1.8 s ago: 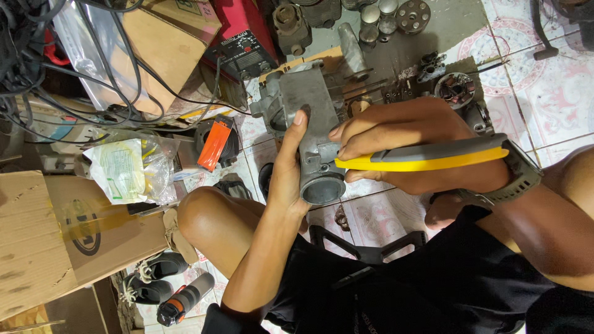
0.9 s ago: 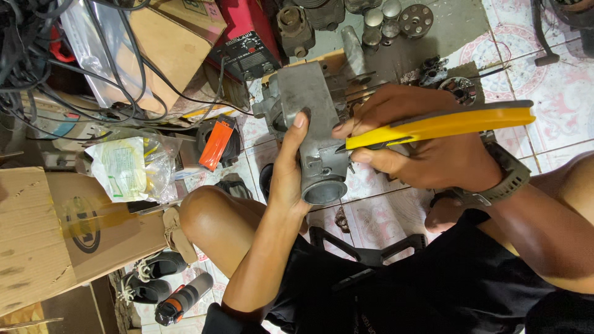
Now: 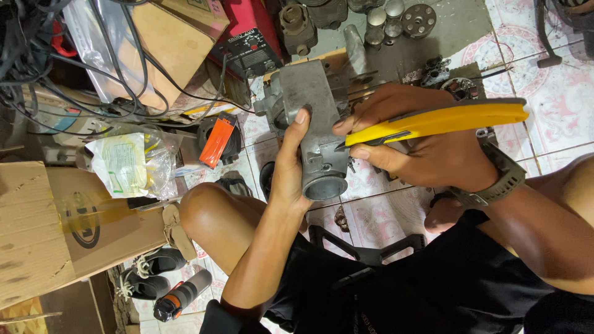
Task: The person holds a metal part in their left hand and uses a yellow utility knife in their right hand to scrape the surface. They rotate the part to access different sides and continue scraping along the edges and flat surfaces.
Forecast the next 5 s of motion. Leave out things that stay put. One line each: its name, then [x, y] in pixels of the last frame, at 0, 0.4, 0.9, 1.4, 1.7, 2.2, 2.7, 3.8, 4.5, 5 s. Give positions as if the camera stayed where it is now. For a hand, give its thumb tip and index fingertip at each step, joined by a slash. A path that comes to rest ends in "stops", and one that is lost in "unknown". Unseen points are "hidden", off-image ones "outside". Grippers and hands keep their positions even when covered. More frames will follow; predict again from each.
grey cast metal housing: [314, 127] [305, 123] [300, 121] [299, 122] [298, 122] [301, 123] [295, 122] [188, 185] [204, 154] [214, 148]
yellow utility knife: [434, 121] [423, 103] [415, 107] [418, 115] [415, 120] [414, 126] [402, 110] [261, 159] [294, 150] [286, 151]
left hand: [303, 118]/[329, 112] [295, 118]/[327, 114] [290, 118]/[317, 110] [288, 116]/[315, 109] [287, 117]/[315, 110] [289, 116]/[319, 111] [282, 116]/[319, 109] [180, 193]/[208, 213] [188, 161]/[219, 133] [197, 150]/[225, 128]
right hand: [350, 151]/[347, 132] [351, 145]/[351, 122] [345, 143]/[349, 123] [342, 148]/[346, 125] [339, 150]/[346, 130] [337, 153]/[343, 139] [335, 147]/[339, 125] [199, 199]/[211, 185] [237, 170]/[245, 155] [239, 162]/[245, 152]

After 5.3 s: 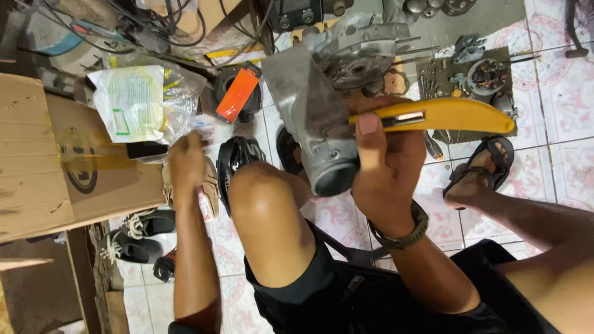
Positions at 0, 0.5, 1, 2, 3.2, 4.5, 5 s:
grey cast metal housing: [309, 119] [323, 139] [370, 165] [379, 121] [377, 106] [376, 90] [378, 88]
yellow utility knife: [430, 115] [445, 147] [556, 228] [520, 186] [514, 207] [517, 215] [513, 222]
left hand: [194, 139]/[207, 152] [154, 174]/[142, 173] [340, 185]/[311, 128] [387, 119]/[359, 95] [398, 117]/[331, 90] [412, 120]/[310, 87] [413, 121]/[308, 89]
right hand: [370, 121]/[364, 114] [378, 149]/[375, 141] [481, 223]/[455, 191] [450, 177]/[456, 164] [438, 182]/[455, 170] [443, 194]/[457, 178] [441, 201]/[455, 182]

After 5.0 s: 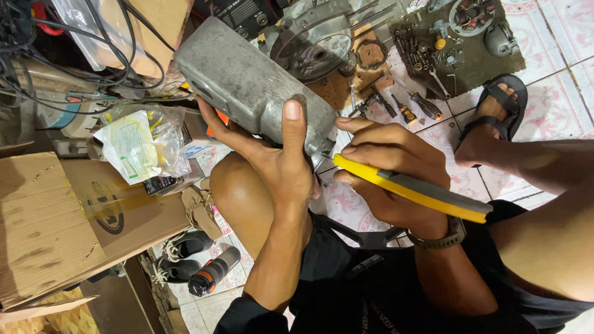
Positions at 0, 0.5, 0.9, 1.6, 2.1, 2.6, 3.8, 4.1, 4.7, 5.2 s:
grey cast metal housing: [257, 88] [256, 90] [253, 90] [254, 78] [269, 75] [270, 74] [283, 69] [284, 88] [305, 93] [311, 100]
yellow utility knife: [410, 188] [404, 191] [405, 186] [422, 181] [429, 155] [431, 154] [429, 165] [500, 129] [493, 141] [470, 152]
left hand: [290, 111]/[204, 104] [292, 116]/[202, 108] [293, 118]/[200, 114] [314, 121]/[184, 108] [325, 114]/[197, 100] [329, 114]/[199, 102] [343, 115]/[203, 98] [267, 113]/[294, 64] [256, 101]/[326, 62] [261, 98]/[338, 71]
right hand: [340, 180]/[347, 159] [340, 182]/[345, 159] [340, 178]/[347, 157] [350, 181]/[356, 158] [359, 172]/[360, 150] [362, 174]/[359, 154] [364, 183]/[355, 162] [426, 147]/[428, 123] [414, 145]/[430, 122] [406, 144]/[421, 124]

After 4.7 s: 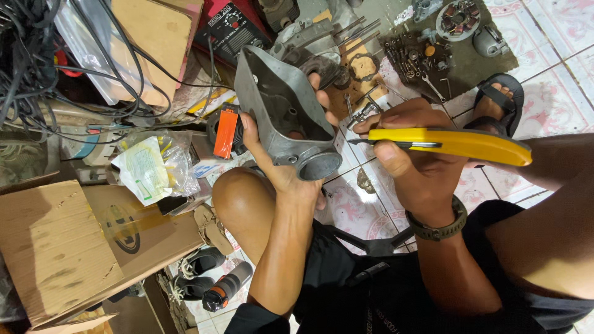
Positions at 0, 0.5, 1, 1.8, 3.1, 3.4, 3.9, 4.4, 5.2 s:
grey cast metal housing: [287, 111] [293, 117] [294, 120] [269, 109] [278, 127] [277, 122] [277, 128] [275, 142] [312, 123]
yellow utility knife: [447, 143] [430, 154] [426, 151] [437, 180] [353, 204] [373, 224] [370, 235] [484, 246] [353, 100]
left hand: [243, 123]/[304, 82] [247, 120]/[316, 89] [247, 119]/[305, 90] [226, 143]/[296, 82] [238, 164]/[319, 82] [241, 162]/[292, 75] [245, 170]/[289, 79] [243, 194]/[303, 88] [267, 144]/[321, 104]
right hand: [379, 152]/[392, 130] [373, 151]/[385, 133] [371, 150]/[385, 130] [376, 174]/[391, 157] [354, 193]/[321, 151] [367, 198]/[367, 192] [366, 211]/[360, 193] [397, 223]/[434, 191] [352, 149]/[338, 78]

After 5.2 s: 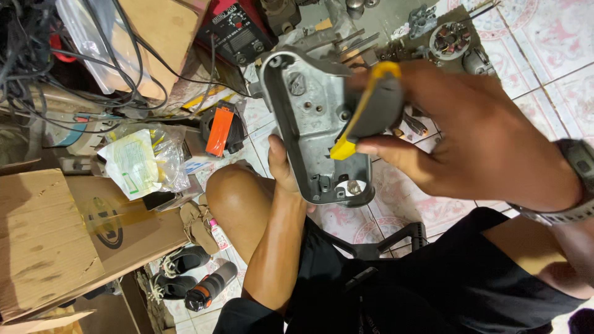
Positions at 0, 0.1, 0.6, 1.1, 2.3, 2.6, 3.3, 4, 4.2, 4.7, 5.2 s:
grey cast metal housing: [317, 128] [324, 129] [329, 128] [330, 129] [330, 132] [336, 120] [341, 123] [337, 127] [340, 130] [323, 144] [316, 142]
yellow utility knife: [368, 109] [357, 104] [348, 101] [349, 97] [467, 114] [432, 117] [383, 70] [420, 61] [447, 83] [578, 144] [519, 226]
left hand: [273, 145]/[327, 111] [279, 138]/[320, 108] [284, 125]/[321, 100] [285, 127]/[321, 100] [281, 142]/[320, 107] [286, 120]/[343, 88] [299, 123]/[346, 114] [297, 127]/[337, 99] [295, 136]/[341, 138] [276, 145]/[363, 103] [304, 113]/[357, 109]
right hand: [364, 155]/[357, 88] [358, 143]/[354, 79] [352, 140]/[352, 69] [351, 133]/[357, 74] [437, 150]/[467, 104] [388, 163]/[392, 154] [330, 140]/[355, 95] [361, 96]/[371, 90] [335, 151]/[388, 128] [474, 181]/[538, 139] [516, 254]/[527, 227]

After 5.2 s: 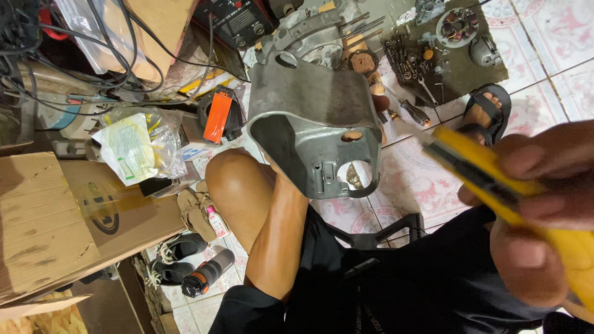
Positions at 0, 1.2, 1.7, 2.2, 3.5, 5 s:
grey cast metal housing: [316, 125] [318, 127] [309, 134] [295, 136] [275, 133] [276, 138]
yellow utility knife: [529, 213] [370, 230] [342, 229] [449, 224] [388, 236] [384, 243]
left hand: [303, 95]/[360, 91] [275, 130]/[295, 100] [252, 113]/[281, 98] [258, 137]/[270, 114] [274, 102]/[349, 96] [254, 105]/[341, 96]
right hand: [524, 243]/[537, 215] [369, 238]/[340, 178] [356, 244]/[328, 182] [393, 230]/[394, 203] [345, 236]/[354, 205] [340, 235]/[353, 210]

